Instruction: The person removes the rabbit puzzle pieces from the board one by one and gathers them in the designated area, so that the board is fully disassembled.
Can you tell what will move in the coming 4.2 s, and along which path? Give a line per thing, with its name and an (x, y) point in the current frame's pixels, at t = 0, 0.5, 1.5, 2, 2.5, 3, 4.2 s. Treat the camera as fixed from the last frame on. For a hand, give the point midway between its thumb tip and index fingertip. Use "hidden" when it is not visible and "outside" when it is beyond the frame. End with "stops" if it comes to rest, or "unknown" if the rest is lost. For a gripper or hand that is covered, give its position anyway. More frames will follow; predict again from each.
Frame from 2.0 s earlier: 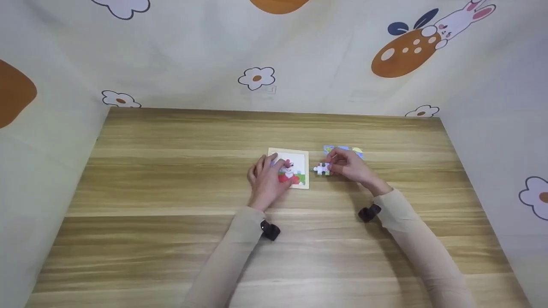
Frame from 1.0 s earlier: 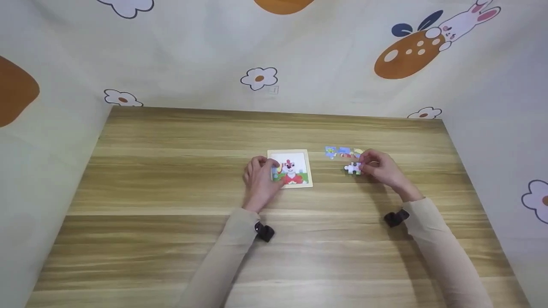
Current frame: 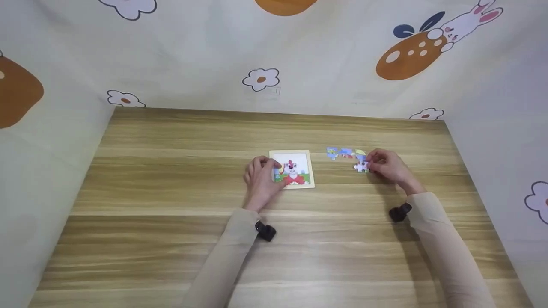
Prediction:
rabbit face puzzle piece: (291, 169) (291, 169) (291, 169) (291, 169) (291, 169) (292, 168) (303, 167)
right hand: (364, 165) (364, 167) (335, 163) (313, 165) (296, 169) (293, 172) (305, 167)

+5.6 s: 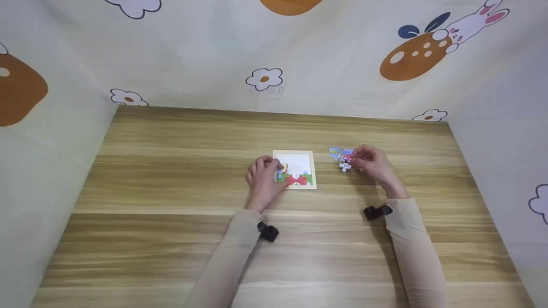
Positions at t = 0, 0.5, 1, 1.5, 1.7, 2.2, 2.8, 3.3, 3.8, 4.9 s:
right hand: (349, 161) (354, 163) (354, 164) (353, 164) (352, 164) (353, 165) (343, 166) (324, 167) (307, 167) (286, 171)

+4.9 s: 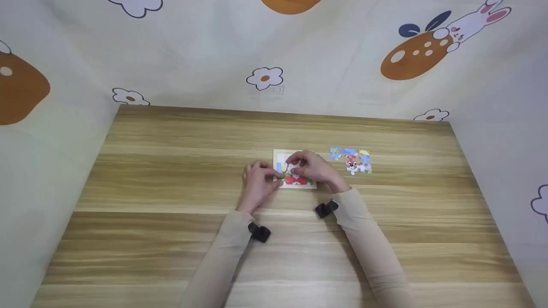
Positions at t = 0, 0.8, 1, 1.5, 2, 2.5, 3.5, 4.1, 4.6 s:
blue and yellow edge puzzle piece: (282, 167) (282, 167) (283, 167) (284, 167) (288, 167) (297, 167) (329, 163) (336, 164) (337, 164)
right hand: (287, 171) (284, 166) (284, 166) (287, 167) (291, 166) (301, 166) (331, 160) (338, 162) (339, 163)

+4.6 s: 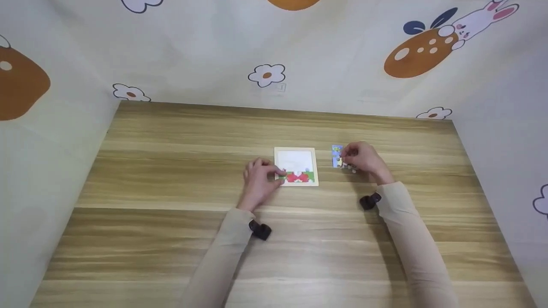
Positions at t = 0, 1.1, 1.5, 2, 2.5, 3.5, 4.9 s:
green and red corner puzzle piece: (308, 177) (308, 177) (308, 177) (308, 177) (310, 175) (323, 176) (367, 175)
right hand: (340, 161) (320, 172) (310, 175) (308, 179) (309, 175) (323, 171) (368, 170)

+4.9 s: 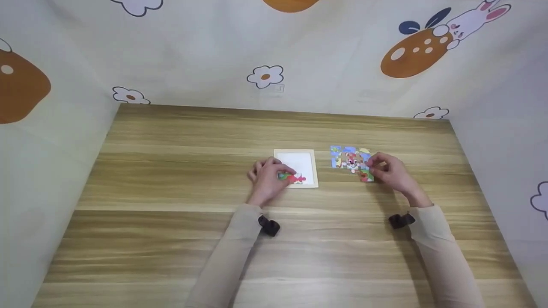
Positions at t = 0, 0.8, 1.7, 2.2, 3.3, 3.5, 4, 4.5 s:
red and white puzzle piece: (296, 180) (296, 180) (296, 180) (296, 180) (294, 179) (295, 179) (299, 181) (319, 176)
right hand: (367, 170) (368, 173) (354, 171) (322, 174) (297, 179) (298, 179) (304, 180) (322, 176)

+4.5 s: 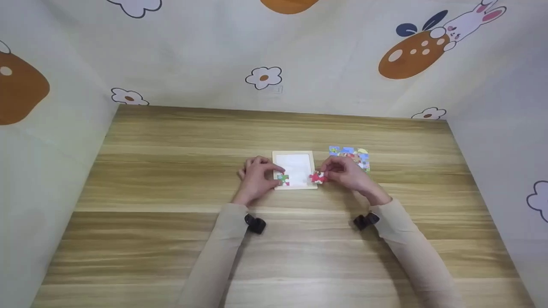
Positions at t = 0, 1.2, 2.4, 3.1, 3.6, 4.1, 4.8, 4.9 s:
red and white puzzle piece: (318, 177) (352, 178) hidden (353, 179) (353, 179) (353, 179) hidden hidden
green corner puzzle piece: (283, 180) (283, 180) (283, 180) (283, 180) (283, 180) (285, 179) (308, 173) (312, 172)
left hand: (280, 180) (280, 180) (279, 179) (272, 172) stops
right hand: (320, 176) (353, 175) (334, 174) (289, 178) (284, 179) (288, 175) (310, 169) (315, 168)

